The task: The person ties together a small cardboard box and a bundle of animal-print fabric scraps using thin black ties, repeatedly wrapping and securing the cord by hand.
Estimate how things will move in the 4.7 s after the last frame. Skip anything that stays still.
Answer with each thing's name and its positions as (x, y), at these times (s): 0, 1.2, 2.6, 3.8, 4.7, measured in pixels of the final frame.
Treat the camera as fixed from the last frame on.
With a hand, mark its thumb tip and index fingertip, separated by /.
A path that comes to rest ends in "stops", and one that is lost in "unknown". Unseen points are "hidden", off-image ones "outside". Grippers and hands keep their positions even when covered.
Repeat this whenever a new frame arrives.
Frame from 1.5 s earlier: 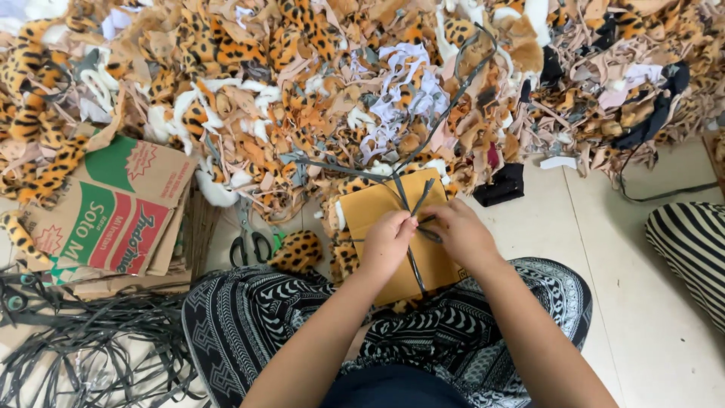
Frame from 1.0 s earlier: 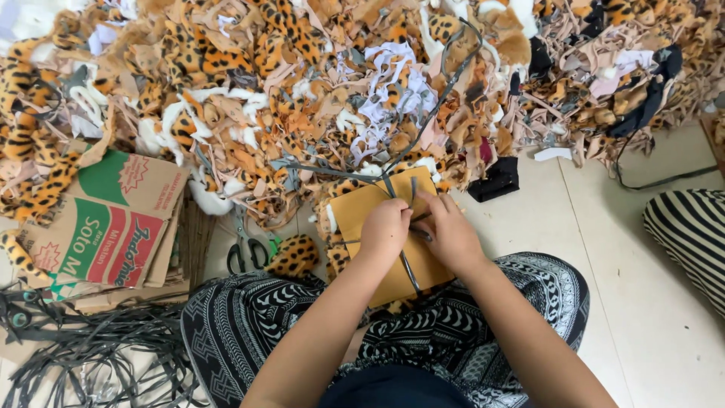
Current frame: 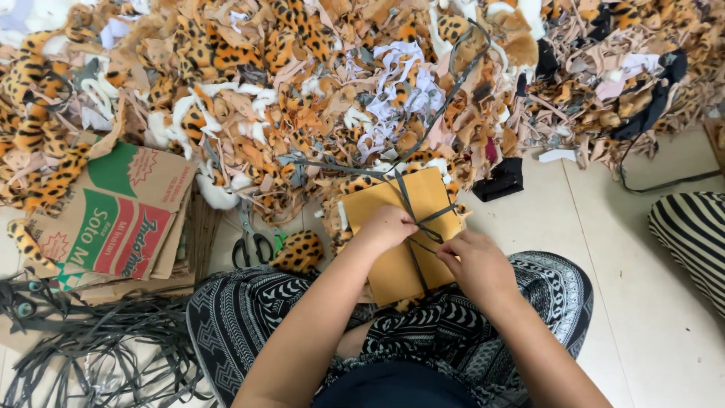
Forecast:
left hand: (417, 230)/(415, 229) (418, 215)/(418, 217) (417, 207)/(422, 205) (416, 217)/(418, 210) (414, 204)/(405, 214)
right hand: (440, 256)/(444, 254) (429, 220)/(429, 215) (430, 217)/(426, 211) (433, 218)/(434, 219) (415, 207)/(408, 199)

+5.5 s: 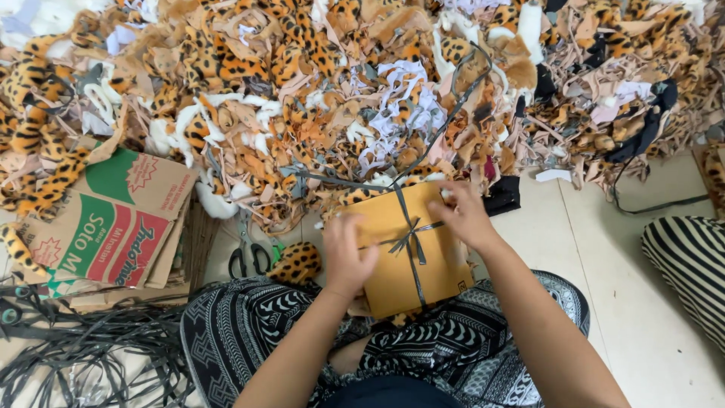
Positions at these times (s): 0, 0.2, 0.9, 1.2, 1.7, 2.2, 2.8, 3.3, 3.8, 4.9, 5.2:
tied bundle of yellow cardboard and animal-print fabric: (408, 249) (404, 250) (384, 248) (391, 245) (289, 213) (63, 189) (34, 89) (114, 100) (94, 105) stops
long thin black tie cord: (419, 161) (419, 161) (419, 161) (419, 161) hidden hidden hidden hidden (385, 141) (429, 237) (411, 253)
left hand: (375, 245)/(365, 223) (354, 224)/(333, 220) (360, 230)/(312, 222) (326, 219)/(291, 182) (219, 217)/(190, 166) (10, 168)/outside outside (78, 85)/(45, 81) (275, 114)/(274, 110) (306, 227)/(312, 237) (350, 232)/(350, 222)
right hand: (427, 206)/(436, 183) (433, 194)/(452, 193) (400, 211)/(442, 203) (460, 204)/(468, 187) (354, 189)/(385, 129) (118, 212)/(152, 145) (98, 114)/(127, 68) (156, 125)/(175, 87) (381, 144)/(386, 127) (546, 169)/(524, 170) (475, 173)/(477, 183)

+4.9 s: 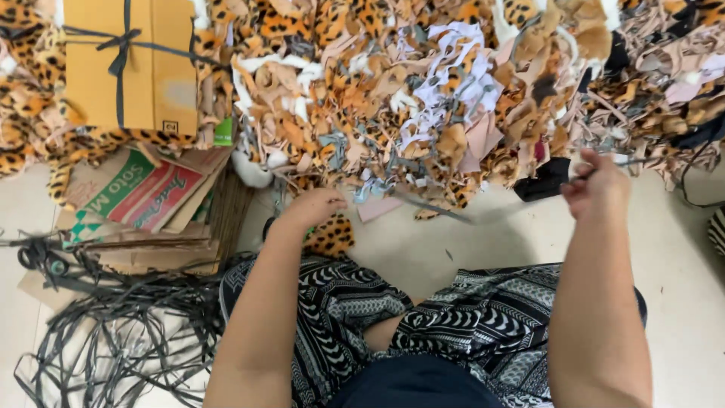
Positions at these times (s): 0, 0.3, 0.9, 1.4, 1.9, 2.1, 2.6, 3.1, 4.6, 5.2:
long thin black tie cord: (470, 220) (448, 236) (439, 191) (448, 201) (436, 212) (440, 208) (423, 223) (421, 208) stops
left hand: (343, 202)/(348, 212) (388, 209)/(387, 200) (396, 203)/(400, 213) (446, 272)/(432, 189) (432, 206)/(431, 217) (431, 208)/(432, 214) (428, 211)/(431, 210) (421, 206)/(424, 212) (421, 202)/(417, 204) (420, 206)/(418, 203)
right hand: (608, 154)/(583, 153) (528, 154)/(529, 165) (517, 161)/(501, 161) (448, 188)/(451, 192) (457, 193)/(458, 184) (459, 196)/(460, 189) (429, 216)/(435, 214) (419, 217)/(425, 207) (428, 213)/(432, 195) (428, 211)/(427, 205)

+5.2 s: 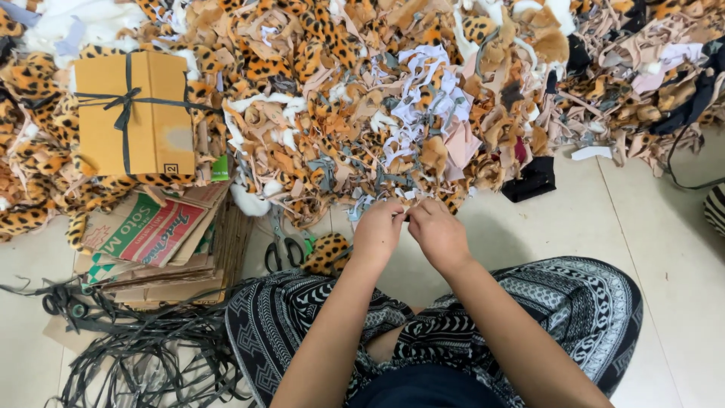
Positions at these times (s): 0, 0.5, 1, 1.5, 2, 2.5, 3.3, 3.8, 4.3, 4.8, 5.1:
long thin black tie cord: (404, 215) (396, 232) (398, 220) (408, 231) (411, 231) (413, 232) (414, 233) (407, 223) (427, 215) (430, 261) (425, 243)
left hand: (404, 215)/(402, 212) (404, 217)/(403, 218) (398, 210)/(401, 214) (413, 216)/(405, 211) (408, 208)/(406, 205) (406, 210)/(404, 206) (406, 211)/(402, 213) (382, 197)/(388, 196) (329, 198)/(326, 198) (382, 190)/(388, 198) (396, 193)/(400, 202)
right hand: (414, 219)/(412, 214) (411, 213)/(406, 204) (428, 191)/(426, 191) (406, 209)/(410, 205) (401, 222)/(407, 209) (412, 217)/(411, 215) (411, 219)/(411, 214) (430, 202)/(425, 199) (520, 166)/(516, 165) (446, 198)/(443, 193) (420, 214)/(412, 201)

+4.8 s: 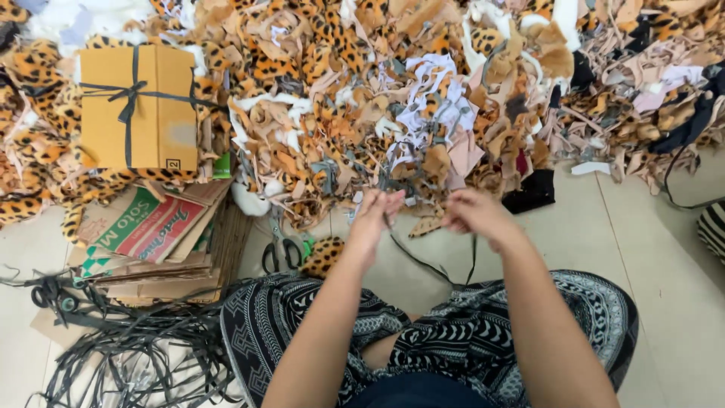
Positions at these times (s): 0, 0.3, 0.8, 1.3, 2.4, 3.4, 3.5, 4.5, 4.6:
long thin black tie cord: (428, 266) (424, 247) (410, 238) (415, 243) (414, 232) (380, 254) (382, 251) (396, 224) (401, 222)
left hand: (384, 193)/(389, 201) (397, 196)/(401, 206) (400, 206)/(408, 217) (391, 218)/(393, 230) (394, 206)/(402, 222) (389, 204)/(395, 210) (383, 194)/(388, 189) (397, 206)/(398, 213) (399, 208)/(399, 217)
right hand: (447, 204)/(444, 199) (421, 219)/(413, 205) (422, 197)/(415, 187) (436, 224)/(433, 179) (409, 209)/(410, 196) (435, 189)/(433, 184) (423, 200)/(419, 195) (403, 221)/(405, 200) (408, 217)/(402, 201)

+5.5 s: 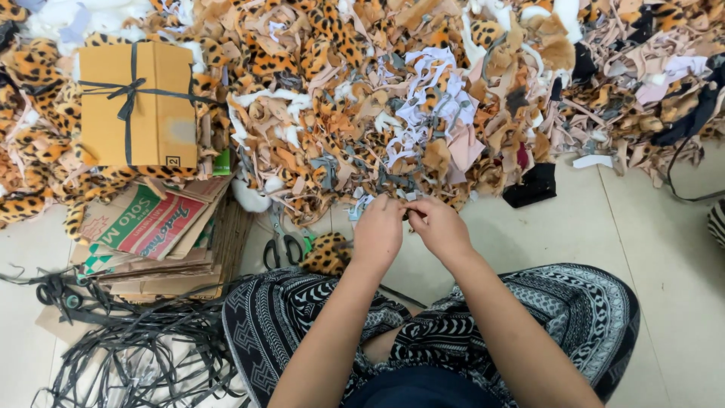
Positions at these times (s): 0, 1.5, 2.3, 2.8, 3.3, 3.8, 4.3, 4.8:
long thin black tie cord: (403, 215) (404, 225) (427, 184) (444, 194) (443, 189) (420, 206) (424, 208) (418, 217)
left hand: (404, 209)/(398, 215) (408, 217)/(407, 206) (334, 207)/(336, 210) (339, 207)/(332, 212) (307, 191)/(297, 184) (369, 185)/(371, 185) (349, 213)/(347, 220) (323, 223)/(324, 222)
right hand: (409, 213)/(405, 208) (438, 180)/(441, 177) (523, 167)/(529, 167) (562, 182)/(565, 181) (574, 184)/(578, 189) (420, 227)/(419, 214) (484, 194)/(492, 206) (497, 207)/(505, 216)

